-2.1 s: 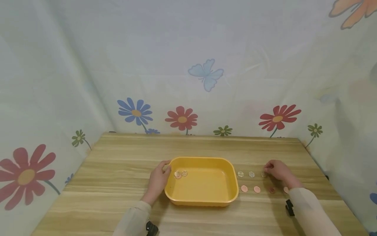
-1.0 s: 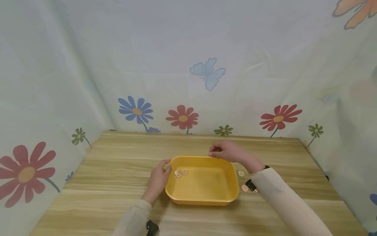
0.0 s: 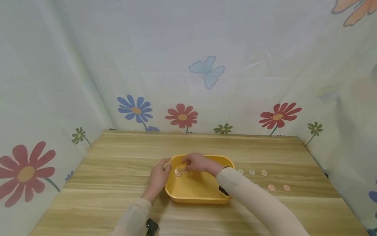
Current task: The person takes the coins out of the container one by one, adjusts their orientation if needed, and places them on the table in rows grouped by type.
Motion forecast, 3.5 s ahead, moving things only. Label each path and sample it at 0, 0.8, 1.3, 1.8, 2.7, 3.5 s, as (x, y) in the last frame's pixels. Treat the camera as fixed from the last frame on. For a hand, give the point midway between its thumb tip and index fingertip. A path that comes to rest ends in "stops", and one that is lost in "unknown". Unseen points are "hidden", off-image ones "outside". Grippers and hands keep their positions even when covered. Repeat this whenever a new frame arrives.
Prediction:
silver coin: (178, 171) (178, 171) (177, 172) (177, 172) (185, 167) (211, 165)
right hand: (180, 165) (175, 169) (174, 171) (174, 171) (183, 163) (209, 161)

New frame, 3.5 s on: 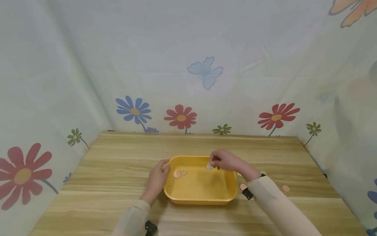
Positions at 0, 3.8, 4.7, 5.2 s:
silver coin: (210, 167) (276, 173) stops
right hand: (208, 162) (274, 172) unknown

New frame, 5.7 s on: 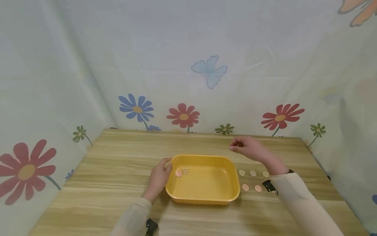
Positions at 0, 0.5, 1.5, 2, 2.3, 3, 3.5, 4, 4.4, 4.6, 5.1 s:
copper coin: (179, 173) (179, 173) (179, 173) (178, 173) (179, 174) (180, 175) (186, 165) (204, 162) (220, 168) (225, 170) (242, 174)
right hand: (225, 147) (200, 155) (178, 169) (176, 172) (176, 172) (179, 170) (186, 161) (203, 159) (217, 163) (222, 167) (240, 170)

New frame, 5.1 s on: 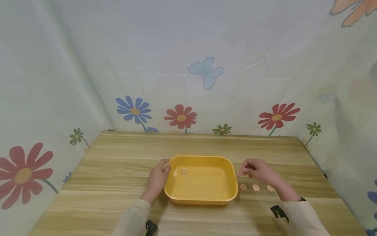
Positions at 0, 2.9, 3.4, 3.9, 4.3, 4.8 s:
copper coin: (240, 173) hidden hidden (302, 190) stops

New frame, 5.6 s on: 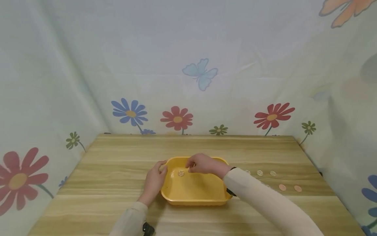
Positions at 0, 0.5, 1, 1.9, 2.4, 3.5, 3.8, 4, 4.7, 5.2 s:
silver coin: (181, 173) (181, 173) (181, 173) (182, 175) (181, 176) (179, 169) (185, 163) (189, 163) (209, 167) (233, 166)
right hand: (185, 168) (181, 169) (180, 172) (178, 173) (179, 174) (179, 165) (184, 160) (188, 160) (207, 162) (230, 163)

